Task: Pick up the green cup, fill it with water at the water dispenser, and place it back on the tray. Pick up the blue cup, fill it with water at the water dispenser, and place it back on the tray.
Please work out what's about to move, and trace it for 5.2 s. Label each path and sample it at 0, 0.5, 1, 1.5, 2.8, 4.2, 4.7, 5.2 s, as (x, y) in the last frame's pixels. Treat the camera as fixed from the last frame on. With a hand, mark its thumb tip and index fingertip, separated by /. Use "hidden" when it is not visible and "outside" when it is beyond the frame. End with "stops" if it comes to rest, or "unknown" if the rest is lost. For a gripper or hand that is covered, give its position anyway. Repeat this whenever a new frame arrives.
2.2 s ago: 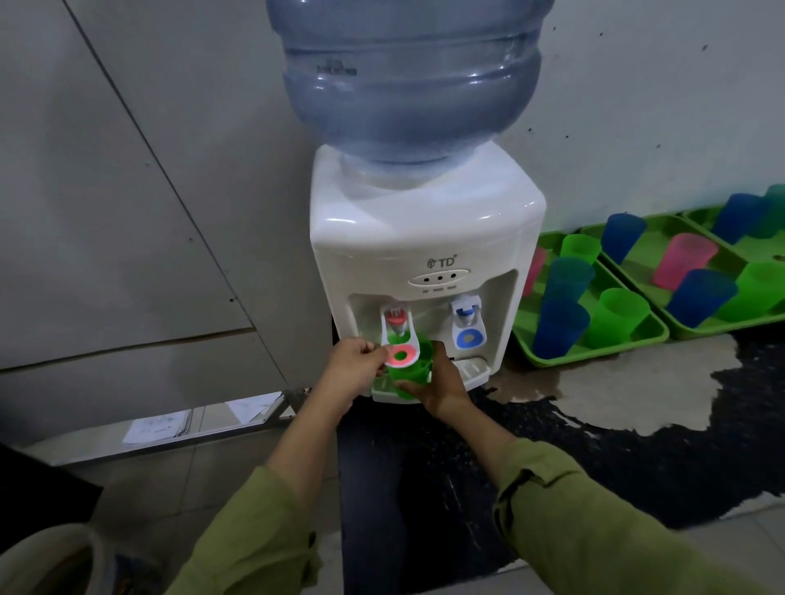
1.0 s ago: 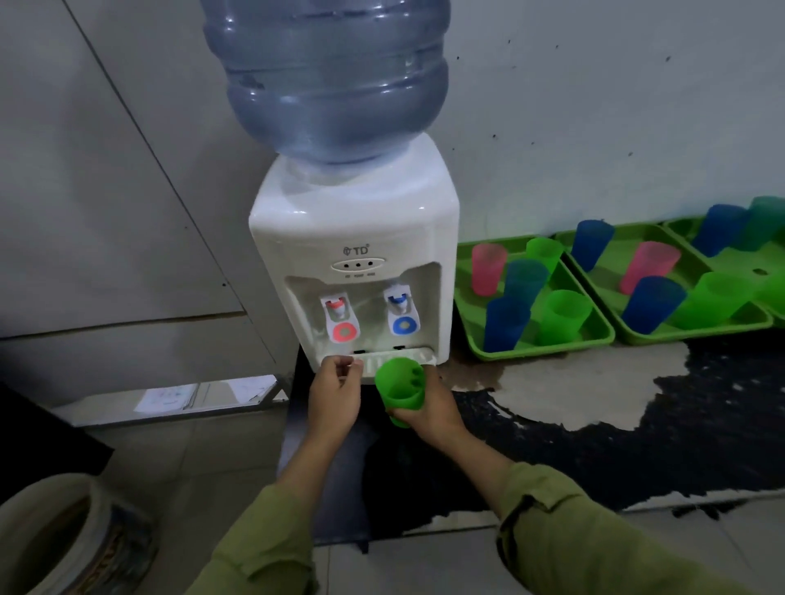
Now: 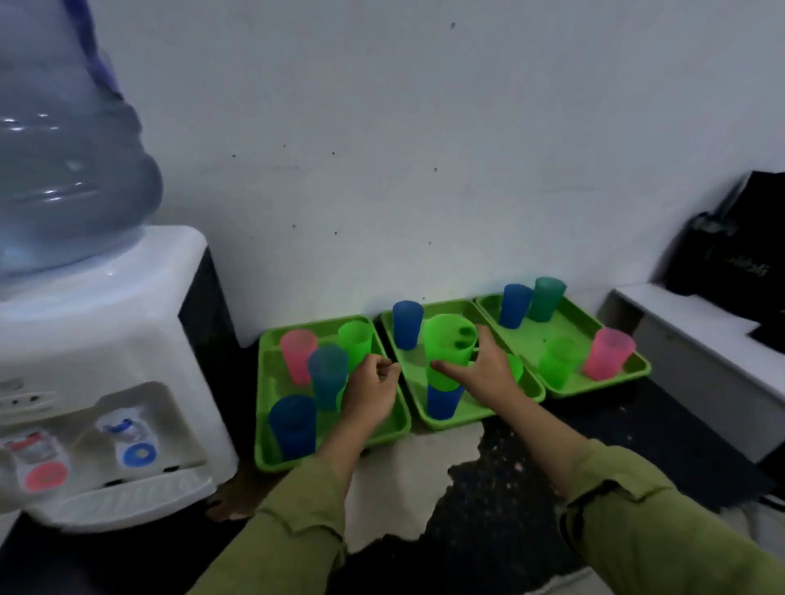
green plastic cup: (449, 347) (471, 288) (463, 307) stops
blue plastic cup: (407, 324) (407, 324) (407, 324) (407, 324) (378, 310) (151, 502) (155, 474) (157, 477)
left hand: (395, 363)/(390, 366) (415, 355)/(403, 349) (409, 369)/(393, 354) (410, 355)/(395, 340) (397, 308)/(361, 287) (172, 485)/(155, 467) (170, 483)/(140, 445) (120, 457)/(127, 451)
right hand: (432, 363)/(459, 330) (458, 298)/(480, 278) (455, 319)/(469, 299) (453, 326)/(467, 307) (419, 306)/(420, 293) (177, 404)/(201, 361) (189, 430)/(207, 396) (124, 521)/(171, 466)

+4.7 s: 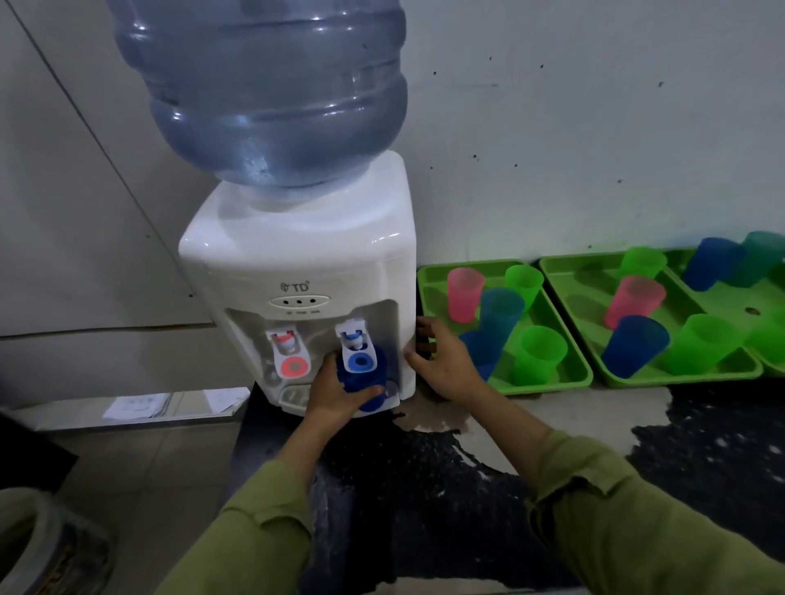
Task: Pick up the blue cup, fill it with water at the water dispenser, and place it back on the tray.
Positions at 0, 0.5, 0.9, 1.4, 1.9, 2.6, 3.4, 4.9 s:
left hand: (382, 390)/(354, 354) (348, 361)/(349, 357) (341, 361)/(342, 370) (320, 338)/(324, 364) (332, 263)/(319, 236) (335, 256)/(321, 230) (334, 256)/(322, 230) (331, 279)/(321, 243)
right hand: (406, 348)/(415, 319) (350, 414)/(376, 376) (354, 398)/(373, 372) (350, 398)/(373, 373) stops

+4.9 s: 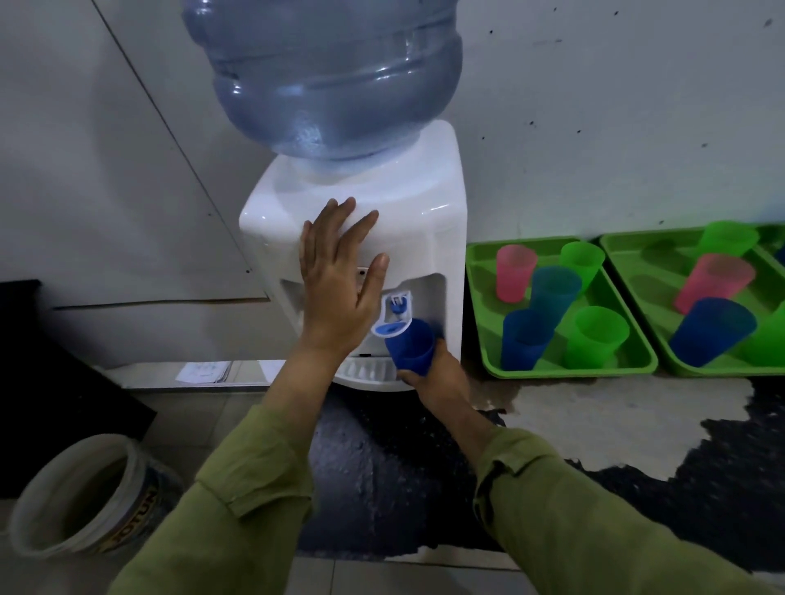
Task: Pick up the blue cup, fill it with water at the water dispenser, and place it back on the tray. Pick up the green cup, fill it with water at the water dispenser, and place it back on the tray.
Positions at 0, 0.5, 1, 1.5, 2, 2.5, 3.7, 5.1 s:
blue plastic cup: (412, 346) (411, 346) (416, 351) (417, 361) (458, 378) (619, 295) (649, 237) (652, 249)
blue and white tap lever: (392, 320) (392, 320) (404, 336) (407, 328) stops
left hand: (380, 249)/(371, 213) (377, 309)/(368, 316) (392, 326)/(385, 339) (390, 336)/(388, 336) (414, 363)/(415, 369) (555, 300)/(549, 306) (651, 314)/(633, 283) (753, 271)/(741, 256)
right hand: (399, 373)/(424, 346) (398, 374)/(423, 350) (399, 374)/(422, 350) (401, 383)/(423, 356) (444, 406)/(467, 375) (595, 318)/(635, 290) (651, 252)/(656, 226) outside

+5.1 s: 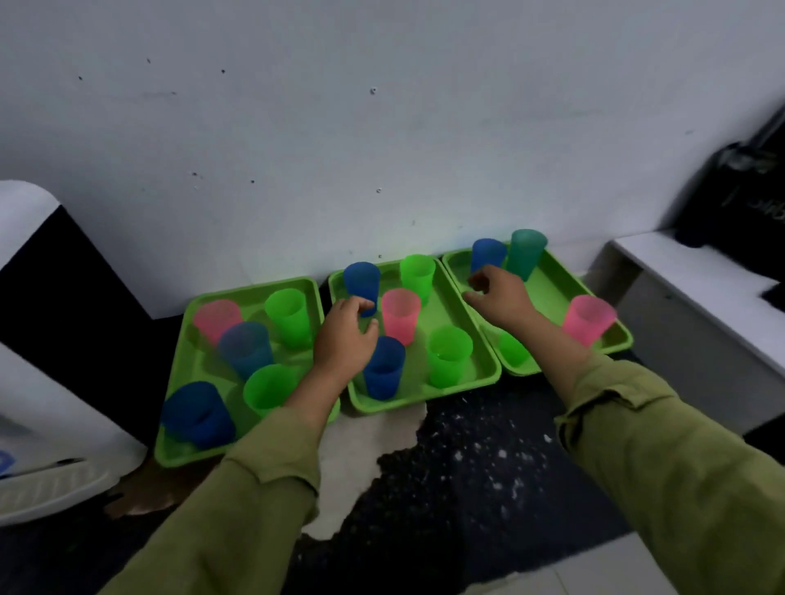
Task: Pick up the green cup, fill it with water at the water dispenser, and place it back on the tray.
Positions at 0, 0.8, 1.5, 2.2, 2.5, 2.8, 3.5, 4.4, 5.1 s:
green plastic cup: (513, 350) (514, 333) (421, 275) (166, 431) (65, 513) outside outside outside outside
left hand: (373, 319)/(370, 305) (454, 329)/(443, 309) (441, 308)/(401, 266) (151, 454)/(128, 413) (33, 543)/(15, 501) outside outside outside outside
right hand: (465, 293)/(472, 281) (510, 328)/(524, 297) (411, 272)/(432, 230) (104, 371)/(151, 338) outside/(61, 363) outside/(22, 383) (15, 474)/(59, 437) outside outside

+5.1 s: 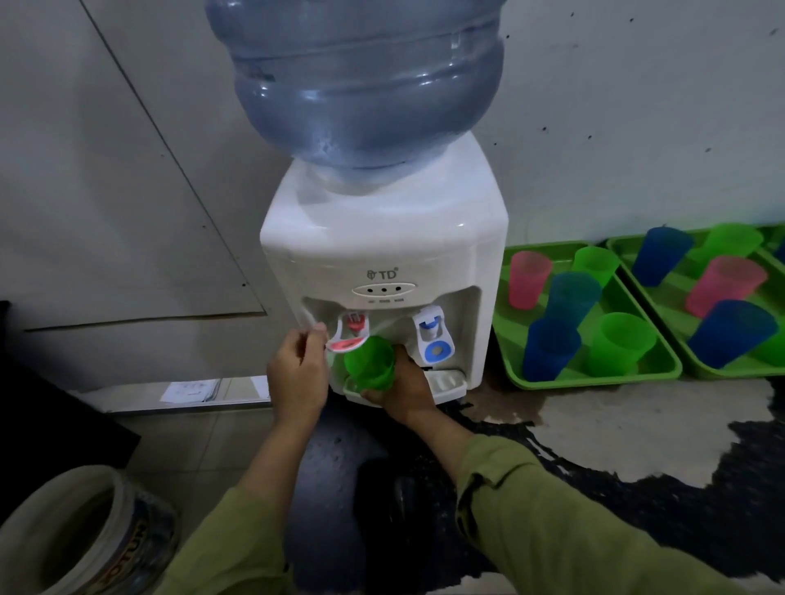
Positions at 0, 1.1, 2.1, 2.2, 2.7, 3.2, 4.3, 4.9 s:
green plastic cup: (369, 366) (370, 367) (369, 368) (370, 368) (370, 367) (371, 372) (385, 377) (501, 427)
red and white tap lever: (348, 336) (351, 337) (351, 337) (351, 337) (351, 337) (354, 339) (364, 347) (364, 347)
left hand: (316, 327)/(326, 344) (306, 239)/(298, 220) (309, 243)/(300, 218) (310, 246)/(303, 219) (322, 309)/(313, 313) (351, 343)/(333, 355) (354, 355)/(346, 351) (442, 429)/(436, 422)
right hand: (357, 393)/(384, 353) (357, 395)/(382, 353) (357, 392)/(387, 355) (357, 393)/(388, 356) (356, 393)/(388, 358) (356, 394)/(388, 359) (367, 398)/(393, 367) (486, 459)/(509, 412)

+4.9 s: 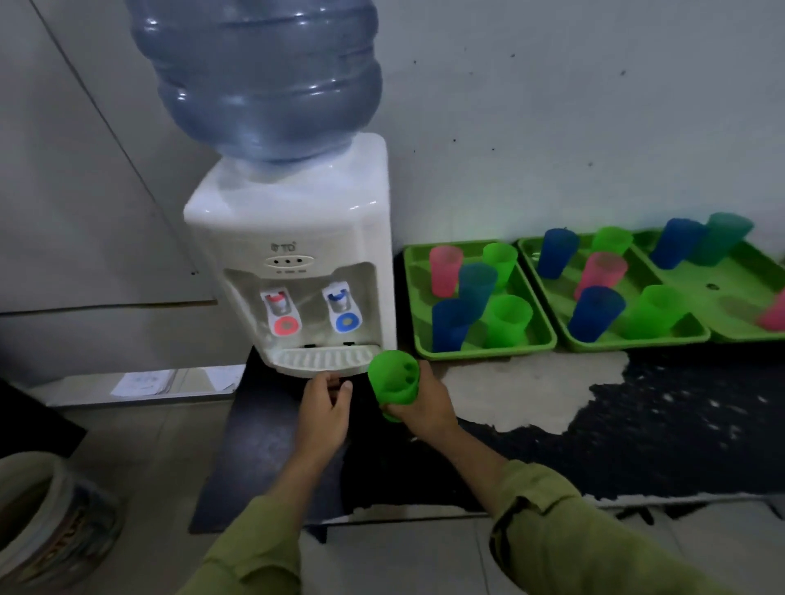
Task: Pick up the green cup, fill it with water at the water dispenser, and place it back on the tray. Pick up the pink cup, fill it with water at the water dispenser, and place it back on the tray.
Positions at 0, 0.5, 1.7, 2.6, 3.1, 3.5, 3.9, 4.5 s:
green plastic cup: (395, 382) (596, 350) (749, 294) (748, 303) stops
pink plastic cup: (774, 313) (774, 313) (774, 313) (774, 313) (773, 306) outside (690, 262) (575, 316)
left hand: (346, 384)/(343, 380) (549, 357)/(541, 348) (657, 363)/(632, 338) (681, 357)/(649, 337) (682, 365)/(652, 333) (692, 328)/(686, 313) (718, 291)/(682, 246) (627, 341)/(585, 298)
right hand: (379, 407)/(405, 371) (576, 367)/(605, 340) (732, 309)/(758, 290) outside outside outside (725, 248)/(750, 216) (627, 278)/(633, 252)

